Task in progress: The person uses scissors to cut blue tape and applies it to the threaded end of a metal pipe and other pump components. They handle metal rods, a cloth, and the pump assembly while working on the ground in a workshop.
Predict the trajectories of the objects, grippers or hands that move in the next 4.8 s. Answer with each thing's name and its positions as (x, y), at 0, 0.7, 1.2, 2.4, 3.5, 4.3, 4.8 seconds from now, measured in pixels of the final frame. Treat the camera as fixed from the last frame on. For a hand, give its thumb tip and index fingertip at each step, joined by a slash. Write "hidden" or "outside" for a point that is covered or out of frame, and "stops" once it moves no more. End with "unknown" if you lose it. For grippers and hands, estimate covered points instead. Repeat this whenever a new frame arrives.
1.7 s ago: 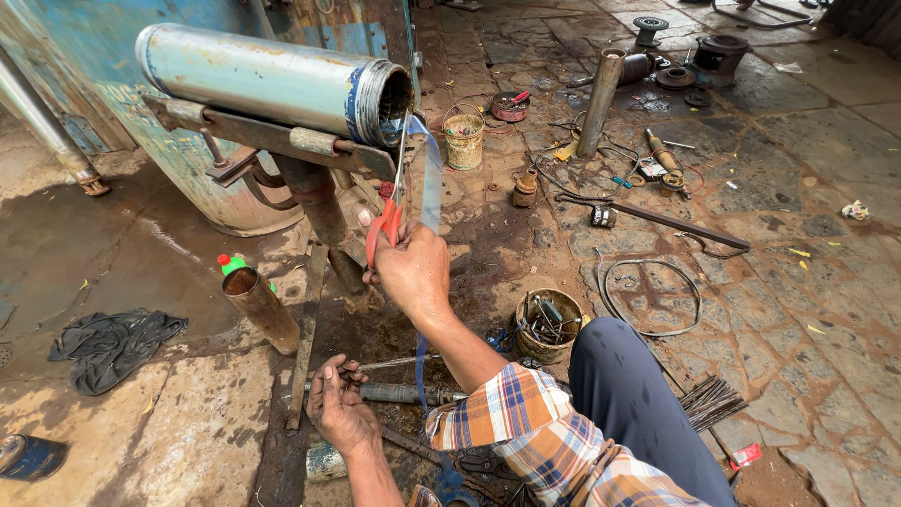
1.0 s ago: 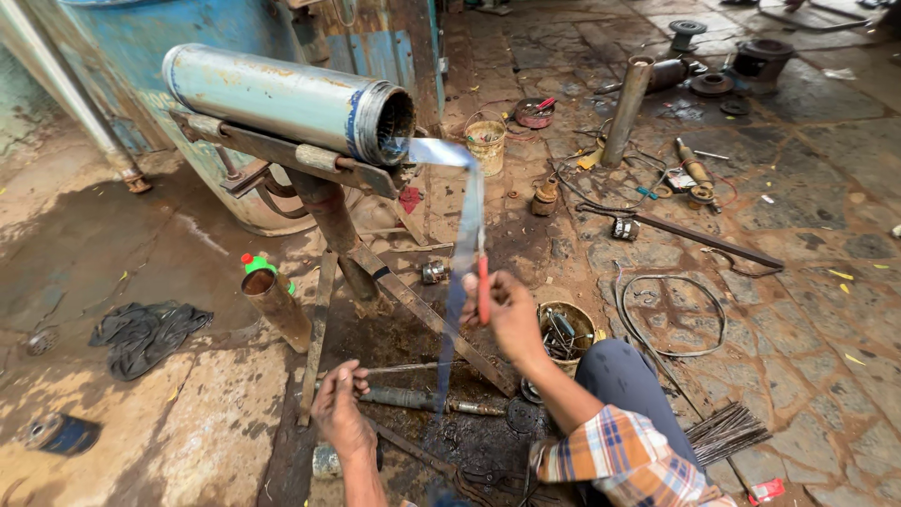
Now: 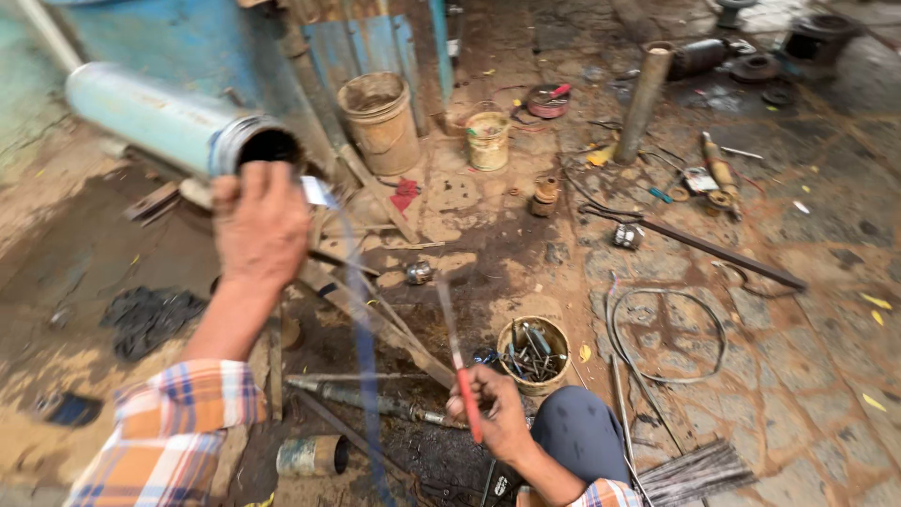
red-handled scissors: (460, 369) (595, 319) (437, 323) (398, 402) (423, 406) (426, 371) (422, 413)
long blue tape running from a roll: (349, 253) (425, 254) (418, 392) (311, 388) (332, 388) (347, 386) (345, 388)
left hand: (291, 203)/(282, 201) (546, 371)/(546, 338) (409, 386)/(412, 374) (326, 376)/(341, 376) (347, 382)/(359, 392) (361, 384)/(372, 393) (360, 386)/(368, 399)
right hand: (451, 405)/(458, 397) (596, 357)/(577, 323) (438, 364)/(439, 340) (425, 405)/(418, 426) (460, 395)/(448, 431) (445, 385)/(430, 388) (430, 454)/(437, 438)

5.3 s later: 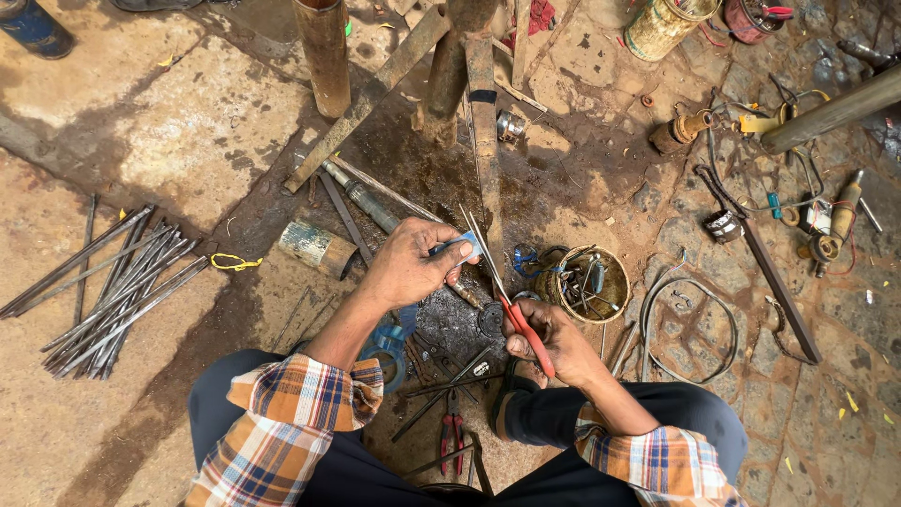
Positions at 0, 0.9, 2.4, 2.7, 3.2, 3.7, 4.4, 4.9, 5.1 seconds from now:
red-handled scissors: (507, 301) (504, 303) (544, 217) (531, 210) (722, 186) (811, 216) (624, 257) (512, 254) (519, 258)
long blue tape running from a roll: (466, 246) (463, 249) (475, 237) (471, 250) (554, 241) (595, 250) (520, 305) (465, 283) (472, 277)
left hand: (474, 248)/(473, 261) (473, 250)/(472, 262) (482, 245)/(487, 253) (479, 252)/(486, 260) (485, 285)/(482, 301) (475, 284)/(471, 293) (458, 297)/(451, 302) (439, 260)/(430, 276) (454, 263)/(462, 282)
right hand: (503, 347)/(511, 335) (497, 347)/(510, 340) (500, 254)/(518, 242) (499, 246)/(515, 238) (653, 205)/(675, 206) (753, 222)/(776, 232) (614, 253)/(609, 250) (476, 301)/(490, 292) (478, 289)/(495, 282)

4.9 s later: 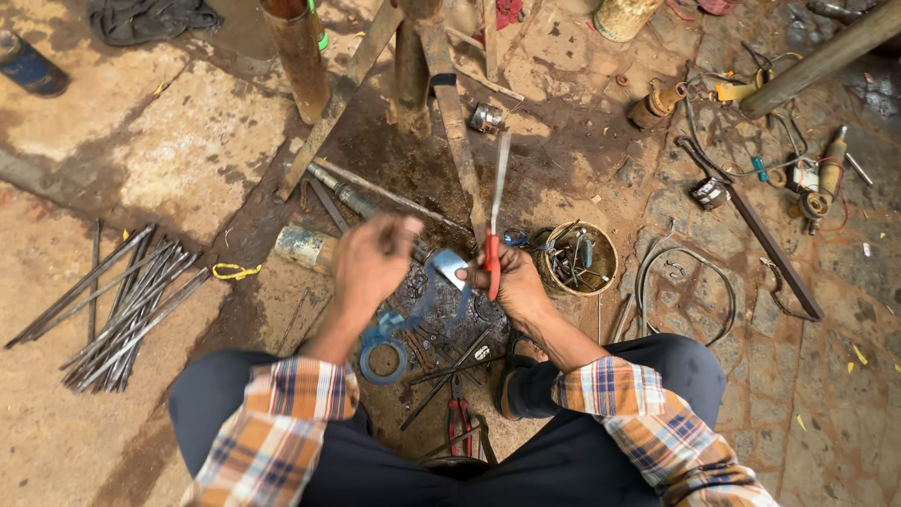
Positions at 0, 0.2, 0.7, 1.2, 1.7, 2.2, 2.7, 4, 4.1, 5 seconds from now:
red-handled scissors: (493, 235) (500, 239) (499, 256) (486, 260) (462, 307) (455, 305) (457, 304) (550, 195) (560, 206) hidden
long blue tape running from a roll: (450, 268) (457, 261) (449, 251) (394, 230) (389, 250) (389, 254) (392, 262) (476, 278) (483, 285) (527, 284)
short blue tape strip: hidden hidden hidden hidden hidden hidden hidden (224, 352) (193, 347) (241, 420)
left hand: (423, 247)/(417, 264) (438, 249)/(449, 267) (453, 253)/(467, 253) (391, 232)/(390, 222) (387, 244)/(401, 249) (390, 245)/(403, 254) (397, 253)/(406, 265) (123, 335)/(130, 324) (152, 390)/(153, 383) (306, 364)/(311, 361)
right hand: (463, 283)/(476, 274) (464, 272)/(480, 264) (462, 279)/(476, 276) (486, 285)/(490, 286) (473, 346)/(480, 349) (455, 348)/(474, 348) (454, 342)/(468, 342) (520, 237)/(535, 218) (519, 246)/(531, 227) (556, 254)/(554, 238)

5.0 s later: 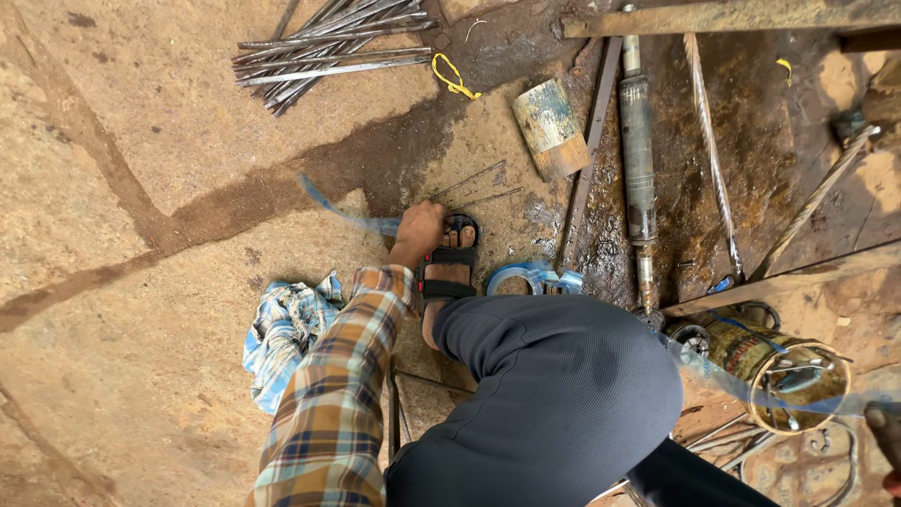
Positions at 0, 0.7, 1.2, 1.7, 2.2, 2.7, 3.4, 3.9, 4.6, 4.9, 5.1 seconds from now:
red-handled scissors: hidden outside outside outside outside (795, 347) (895, 383) (820, 370) (816, 439) (826, 434) (823, 430)
long blue tape running from a roll: (746, 390) (853, 344) (881, 425) (884, 413) (898, 359) (774, 284) (780, 313) (749, 413) outside outside outside
left hand: (438, 221)/(443, 221) (844, 351)/(872, 332) (895, 446)/outside (878, 419)/(834, 430) outside/(862, 384) (885, 61)/(892, 100) (859, 96)/(835, 29) (757, 411)/(723, 388) outside outside outside
right hand: (833, 412)/(853, 397) (860, 390)/outside outside outside (854, 435)/outside (733, 367)/(755, 367) (806, 408)/(822, 411) (793, 427)/(808, 424) (784, 477)/(757, 474) (781, 460)/(761, 458) (781, 457)/(755, 445)

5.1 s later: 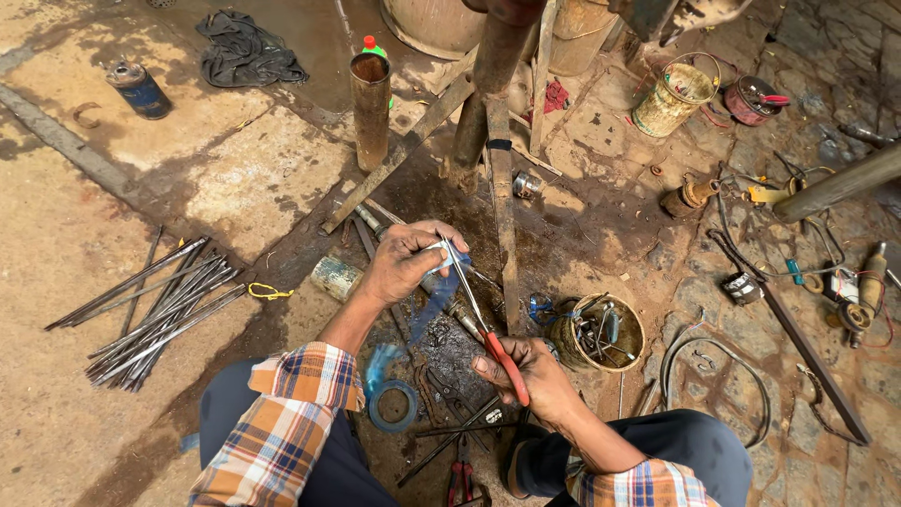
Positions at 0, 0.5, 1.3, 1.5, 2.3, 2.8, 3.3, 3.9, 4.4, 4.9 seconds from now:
red-handled scissors: (489, 335) (493, 330) (519, 278) (538, 271) (604, 323) (580, 288) (539, 259) (552, 260) (553, 260) (508, 294)
long blue tape running from a roll: (445, 273) (451, 286) (455, 309) (469, 318) (554, 311) (534, 300) (483, 287) (499, 299) (504, 291) (465, 295)
short blue tape strip: hidden hidden hidden (420, 302) (229, 486) (202, 458) stops
left hand: (446, 254)/(456, 260) (462, 265)/(471, 263) (467, 279)/(480, 284) (440, 274)/(454, 273) (310, 399)/(311, 396) (321, 339)/(317, 343) (488, 295)/(479, 283) (512, 303)/(519, 320) (508, 297)/(510, 323) (466, 254)/(478, 281)
right hand: (477, 364)/(482, 372) (481, 356)/(492, 366) (492, 320)/(510, 319) (514, 305)/(526, 294) (579, 318)/(588, 313) (555, 314)/(566, 302) (505, 293)/(520, 287) (522, 291)/(536, 289) (522, 292)/(536, 286) (482, 325)/(494, 311)

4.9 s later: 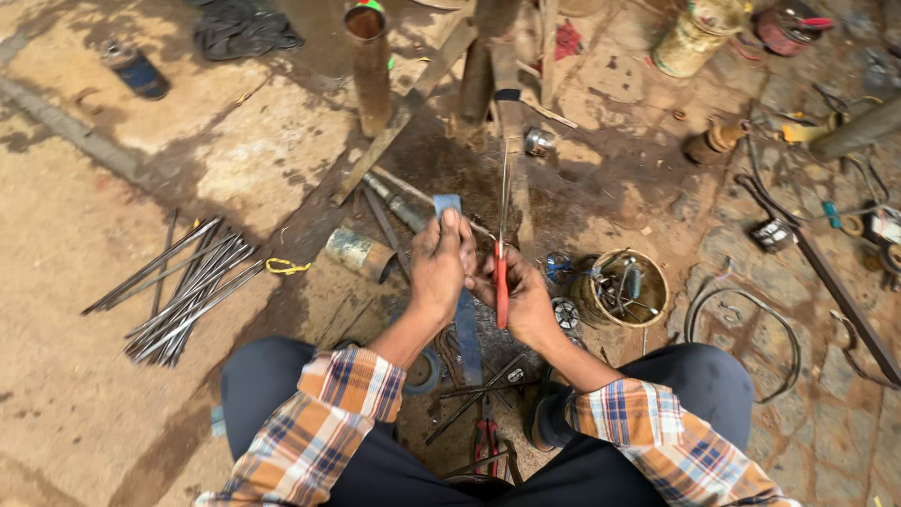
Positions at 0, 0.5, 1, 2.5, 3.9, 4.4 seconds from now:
red-handled scissors: (500, 249) (483, 254) (512, 243) (478, 302) (484, 300) (510, 233)
long blue tape running from a roll: (453, 253) (386, 245) (367, 229) (403, 222) (412, 250) (438, 259)
left hand: (451, 210)/(467, 237) (266, 149)/(291, 162) (233, 146)/(235, 133) (412, 218)/(422, 226) (434, 238)/(443, 244) (454, 256)/(463, 256)
right hand: (473, 284)/(486, 268) (463, 296)/(477, 285) (491, 287)/(504, 277) (478, 336)/(484, 331) (468, 331)/(489, 339) (476, 276)/(491, 259)

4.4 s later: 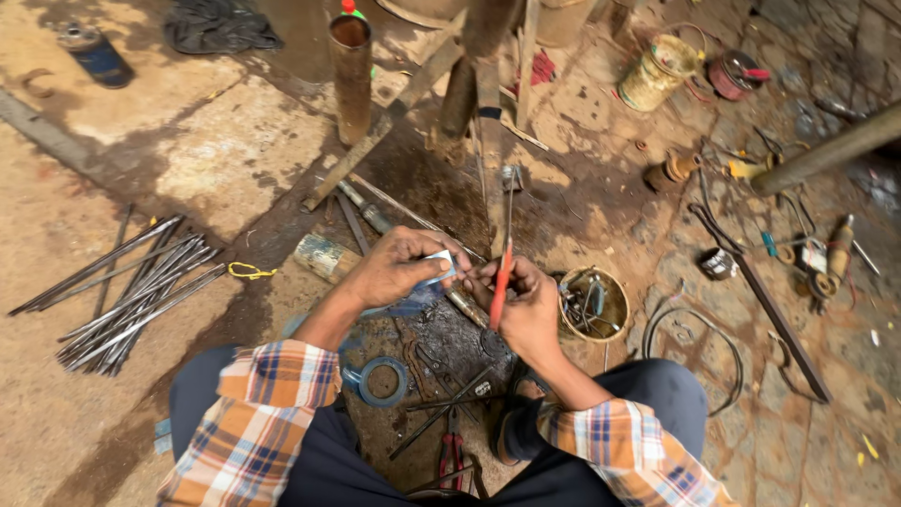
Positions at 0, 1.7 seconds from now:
left hand: (453, 270)/(461, 270) (304, 342)/(301, 336)

